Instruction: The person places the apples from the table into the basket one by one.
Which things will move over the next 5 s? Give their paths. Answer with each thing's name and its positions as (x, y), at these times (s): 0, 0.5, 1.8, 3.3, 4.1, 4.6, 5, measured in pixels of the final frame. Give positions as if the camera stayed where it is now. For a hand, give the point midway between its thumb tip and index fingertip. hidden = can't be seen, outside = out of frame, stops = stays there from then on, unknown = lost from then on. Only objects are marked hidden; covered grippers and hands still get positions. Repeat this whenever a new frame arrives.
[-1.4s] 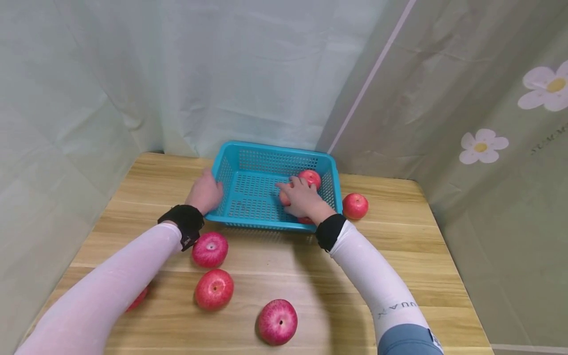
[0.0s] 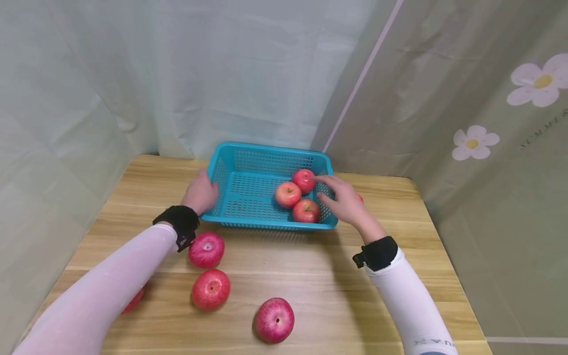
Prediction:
red apple: (349, 204) (349, 204) (349, 202) (347, 203) (350, 200) (353, 174) (332, 162)
right hand: (306, 187) (334, 186) (329, 200) (331, 205) (334, 199) (337, 172) (316, 162)

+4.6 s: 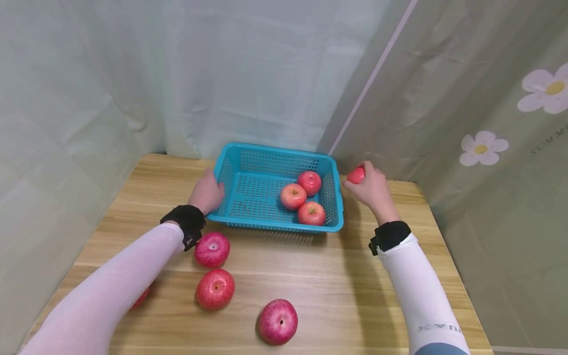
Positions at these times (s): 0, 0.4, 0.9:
red apple: (359, 177) (339, 165) (301, 166)
right hand: (343, 174) (322, 164) (283, 166)

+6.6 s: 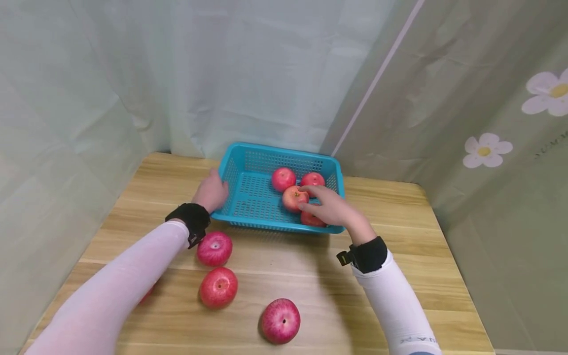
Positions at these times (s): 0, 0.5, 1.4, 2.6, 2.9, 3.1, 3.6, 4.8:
dark pink streaked apple: (280, 320) (280, 320) (280, 320) (277, 321) (277, 321) (277, 317) (283, 291) (279, 201)
right hand: (289, 198) (298, 207) (265, 306) (257, 337) (256, 336) (258, 333) (262, 304) (258, 202)

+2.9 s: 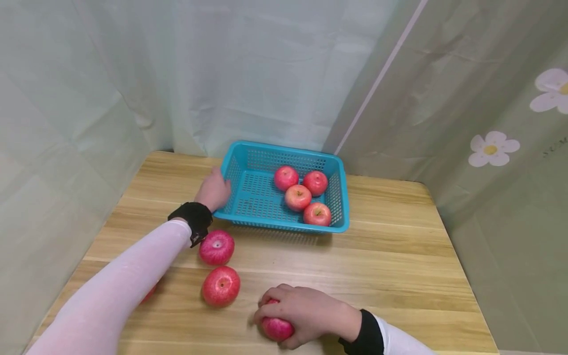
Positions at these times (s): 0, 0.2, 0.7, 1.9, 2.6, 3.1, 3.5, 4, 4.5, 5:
dark pink streaked apple: (280, 320) (279, 317) (285, 290) (281, 200) (273, 203) (272, 208) stops
right hand: (258, 335) (260, 332) (264, 304) (260, 201) (251, 203) (252, 208) (251, 209) (249, 208) (249, 203) (287, 183)

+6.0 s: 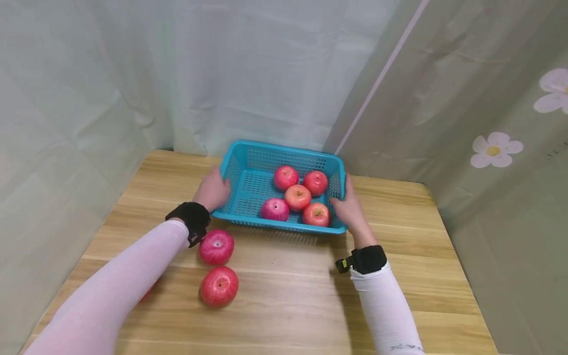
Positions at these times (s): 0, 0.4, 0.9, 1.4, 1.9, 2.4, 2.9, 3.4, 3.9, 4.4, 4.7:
left hand: (212, 174) (213, 176) (214, 173) (220, 172) (237, 217) (237, 249) (238, 289) (231, 300) stops

